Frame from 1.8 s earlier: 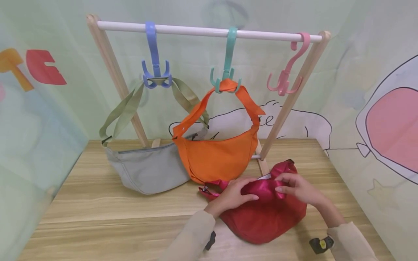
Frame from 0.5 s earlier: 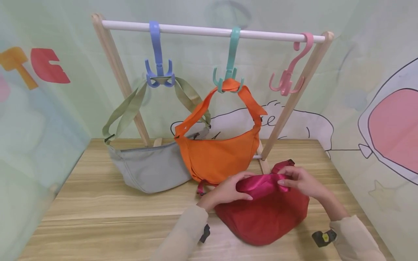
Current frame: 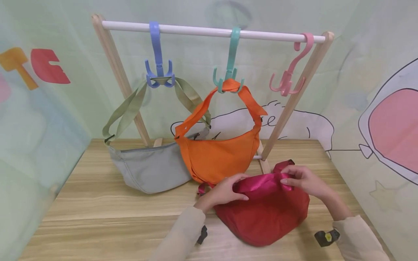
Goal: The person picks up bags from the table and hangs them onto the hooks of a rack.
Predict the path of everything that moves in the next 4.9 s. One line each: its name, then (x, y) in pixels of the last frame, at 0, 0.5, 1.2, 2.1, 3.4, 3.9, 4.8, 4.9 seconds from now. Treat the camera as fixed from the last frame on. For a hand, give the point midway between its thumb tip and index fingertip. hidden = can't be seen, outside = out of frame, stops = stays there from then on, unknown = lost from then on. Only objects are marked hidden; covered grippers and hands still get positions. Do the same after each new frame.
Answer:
left hand: (241, 187) (241, 186) (234, 184) (230, 182) (230, 181) (229, 180) (232, 185) (232, 185)
right hand: (271, 180) (272, 179) (274, 181) (275, 181) (277, 179) (278, 179) (280, 176) (280, 175)

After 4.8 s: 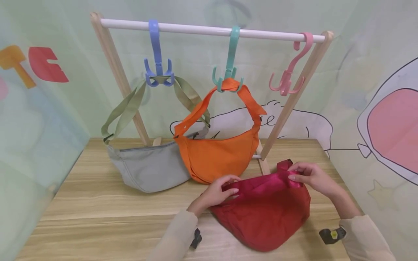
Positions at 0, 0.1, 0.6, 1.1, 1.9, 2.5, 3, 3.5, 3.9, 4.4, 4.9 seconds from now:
left hand: (232, 184) (232, 185) (234, 190) (231, 187) (228, 179) (226, 174) (225, 168) (224, 164) (224, 163) (228, 163) (226, 157)
right hand: (279, 175) (279, 175) (278, 172) (277, 169) (275, 166) (274, 164) (274, 163) stops

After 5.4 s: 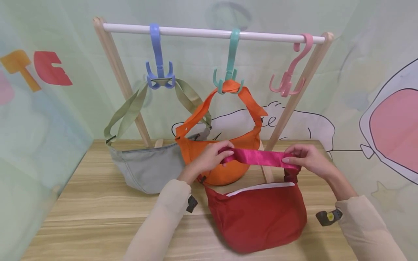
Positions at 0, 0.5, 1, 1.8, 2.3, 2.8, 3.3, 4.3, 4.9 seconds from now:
red shoulder bag: (259, 213) (259, 213) (260, 213) (262, 212) (264, 212) (262, 210) (260, 206) (262, 198) (264, 193)
left hand: (226, 152) (223, 146) (223, 142) (219, 139) (214, 138) (214, 138) (215, 133) (223, 126) (224, 123)
right hand: (275, 159) (277, 157) (283, 155) (286, 156) (288, 158) (289, 157) (290, 147) (298, 134) (302, 129)

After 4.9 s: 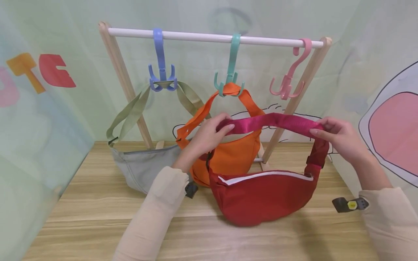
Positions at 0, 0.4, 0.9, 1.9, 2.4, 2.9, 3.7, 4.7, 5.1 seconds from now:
red shoulder bag: (264, 194) (264, 191) (265, 186) (267, 179) (271, 177) (274, 174) (277, 171) stops
left hand: (225, 125) (227, 121) (229, 118) (233, 114) (238, 111) (242, 106) (247, 96) (249, 92) (250, 92)
right hand: (301, 131) (303, 127) (304, 120) (314, 112) (323, 106) (331, 99) (338, 89) (333, 86) (331, 87)

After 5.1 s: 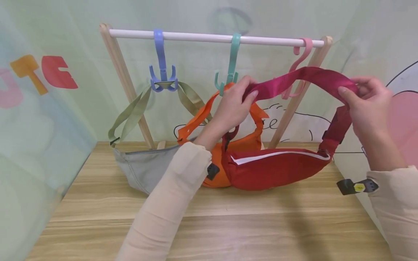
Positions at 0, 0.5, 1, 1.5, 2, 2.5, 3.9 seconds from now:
right hand: (332, 86) (328, 87) (330, 86) (328, 86) (324, 82) (320, 82) (316, 94)

